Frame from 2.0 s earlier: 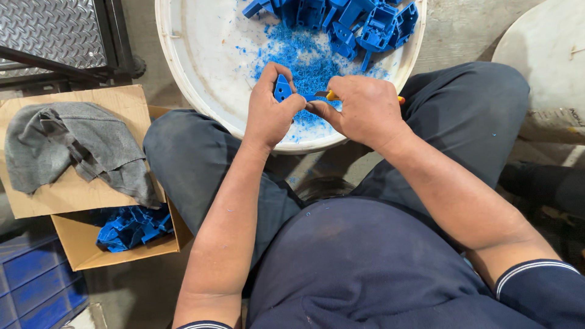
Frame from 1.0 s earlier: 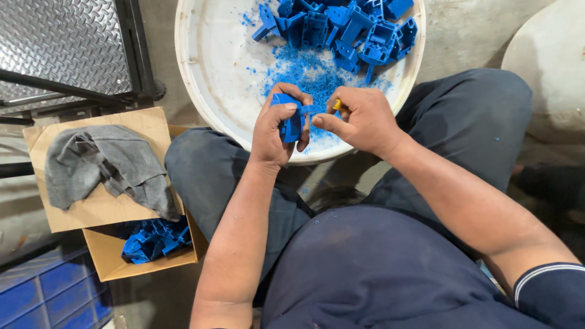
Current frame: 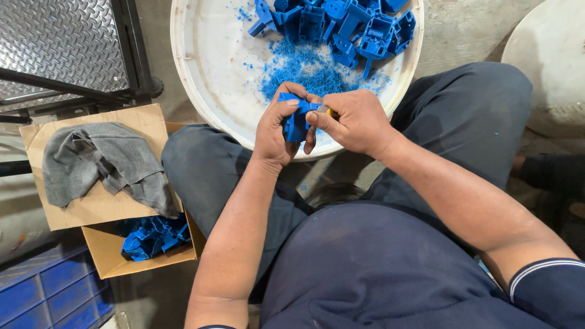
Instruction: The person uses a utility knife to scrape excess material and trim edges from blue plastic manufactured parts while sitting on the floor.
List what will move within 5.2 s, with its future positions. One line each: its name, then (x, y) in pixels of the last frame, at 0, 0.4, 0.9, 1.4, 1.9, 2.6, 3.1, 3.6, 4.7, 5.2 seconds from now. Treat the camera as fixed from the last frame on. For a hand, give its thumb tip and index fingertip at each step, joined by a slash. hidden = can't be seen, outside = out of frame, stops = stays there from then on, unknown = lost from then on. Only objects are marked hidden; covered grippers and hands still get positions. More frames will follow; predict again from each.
yellow utility knife: (330, 111) (337, 97) (318, 115) (368, 88) (398, 67) outside outside (273, 15) outside (215, 12)
blue plastic part: (296, 117) (299, 115) (250, 128) (95, 230) hidden hidden hidden hidden hidden hidden
blue plastic part: hidden hidden hidden hidden hidden outside outside outside outside (178, 8)
pile of blue plastic parts: (346, 27) (346, 27) (346, 27) (346, 27) (346, 27) outside outside (227, 13) (93, 41) (93, 41)
left hand: (292, 101)/(299, 94) (292, 90)/(297, 94) (247, 111)/(247, 107) (100, 220)/(82, 227) (129, 142)/(113, 139) (267, 94)/(245, 57) (280, 91)/(262, 58) (281, 88)/(266, 76) (278, 88)/(258, 59) (281, 88)/(262, 50)
right hand: (307, 117)/(329, 121) (313, 120)/(331, 99) (304, 131)/(318, 116) (347, 103)/(356, 94) (379, 82)/(391, 52) outside outside (258, 47)/outside outside (219, 8)/(205, 7)

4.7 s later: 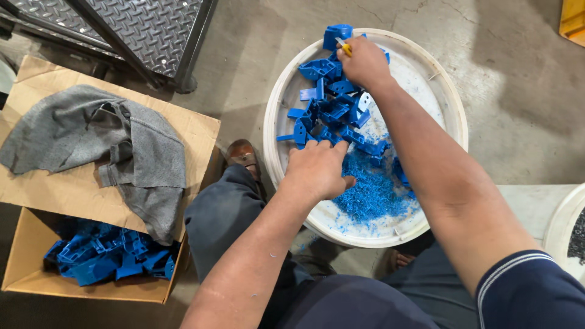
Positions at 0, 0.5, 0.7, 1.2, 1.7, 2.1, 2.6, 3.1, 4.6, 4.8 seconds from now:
yellow utility knife: (346, 48) (322, 94) (330, 114) (439, 171) (418, 152) (378, 123) (402, 167) (375, 156) (412, 198) (403, 196)
blue plastic part: hidden hidden hidden hidden hidden hidden (371, 162) (367, 145) (360, 187) (357, 187)
blue plastic part: (336, 37) (305, 76) (315, 94) (299, 92) (299, 92) hidden hidden hidden hidden hidden
pile of blue plastic parts: (340, 102) (340, 102) (340, 102) (359, 123) (356, 111) (342, 103) (342, 121) (327, 91) (342, 137) (342, 137)
left hand: (354, 184)/(341, 150) (356, 186)/(348, 146) (358, 189)/(351, 155) (338, 180)/(330, 149) (341, 187)/(333, 151) (342, 188)/(336, 151) (294, 107)/(265, 74) (279, 104)/(256, 64) (360, 182)/(365, 166) (357, 183)/(364, 172)
right hand: (337, 53)/(341, 48) (328, 94)/(316, 85) (335, 117)/(320, 105) (411, 181)/(444, 141) (390, 168)/(427, 124) (355, 146)/(381, 91) (384, 174)/(394, 151) (364, 163)/(373, 160) (408, 202)/(400, 187) (401, 200)/(395, 187)

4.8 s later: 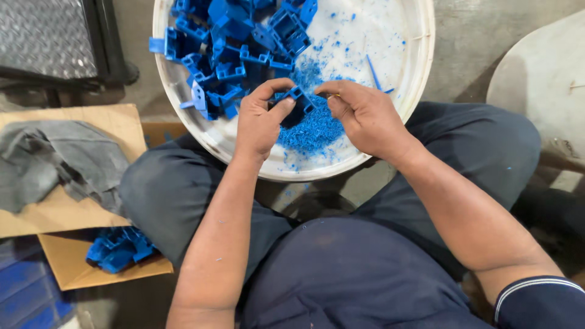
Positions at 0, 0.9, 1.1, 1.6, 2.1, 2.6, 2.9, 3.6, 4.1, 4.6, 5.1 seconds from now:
yellow utility knife: (335, 96) (313, 113) (314, 114) (314, 117) (314, 118) (312, 129) (312, 132) (328, 106) (326, 113) stops
blue plastic part: (294, 106) (296, 124) (298, 125) (299, 126) (298, 125) (297, 124) (297, 122) (298, 115) (301, 118) stops
left hand: (293, 101)/(295, 86) (289, 85)/(293, 95) (290, 87)/(293, 95) (293, 87)/(292, 98) (293, 85)/(290, 96) (292, 86)/(290, 95) (291, 85)/(288, 95) (284, 89)/(296, 104) (288, 93)/(297, 104) (291, 94)/(303, 98) (291, 94)/(302, 99)
right hand: (332, 101)/(322, 89) (289, 153)/(311, 112) (292, 154)/(312, 113) (291, 153)/(314, 116) (290, 150)/(316, 120) (287, 150)/(321, 134) (287, 149)/(320, 138) (306, 124)/(320, 109) (298, 139)/(323, 112) stops

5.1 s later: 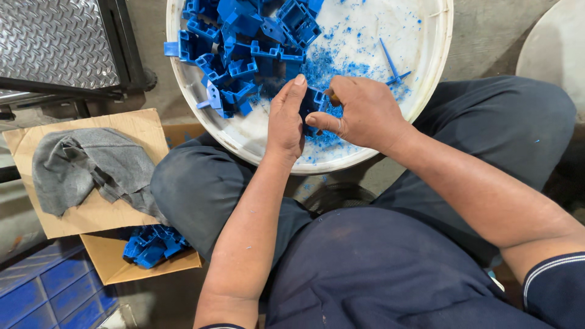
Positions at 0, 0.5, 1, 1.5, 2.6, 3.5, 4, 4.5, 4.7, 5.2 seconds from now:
left hand: (299, 80)/(311, 84) (290, 79)/(300, 98) (292, 79)/(300, 102) (291, 78)/(300, 102) (305, 98)/(300, 87) (305, 99)/(299, 90) (305, 95)/(299, 89) (296, 78)/(305, 92) (301, 79)/(306, 96) (304, 78)/(307, 98)
right hand: (307, 124)/(335, 100) (313, 122)/(336, 114) (310, 120)/(331, 97) (309, 119)/(335, 107) (306, 115)/(337, 108) (307, 115)/(339, 109) (307, 114)/(339, 113) (310, 135)/(330, 97) (309, 143)/(327, 97) (310, 146)/(328, 99)

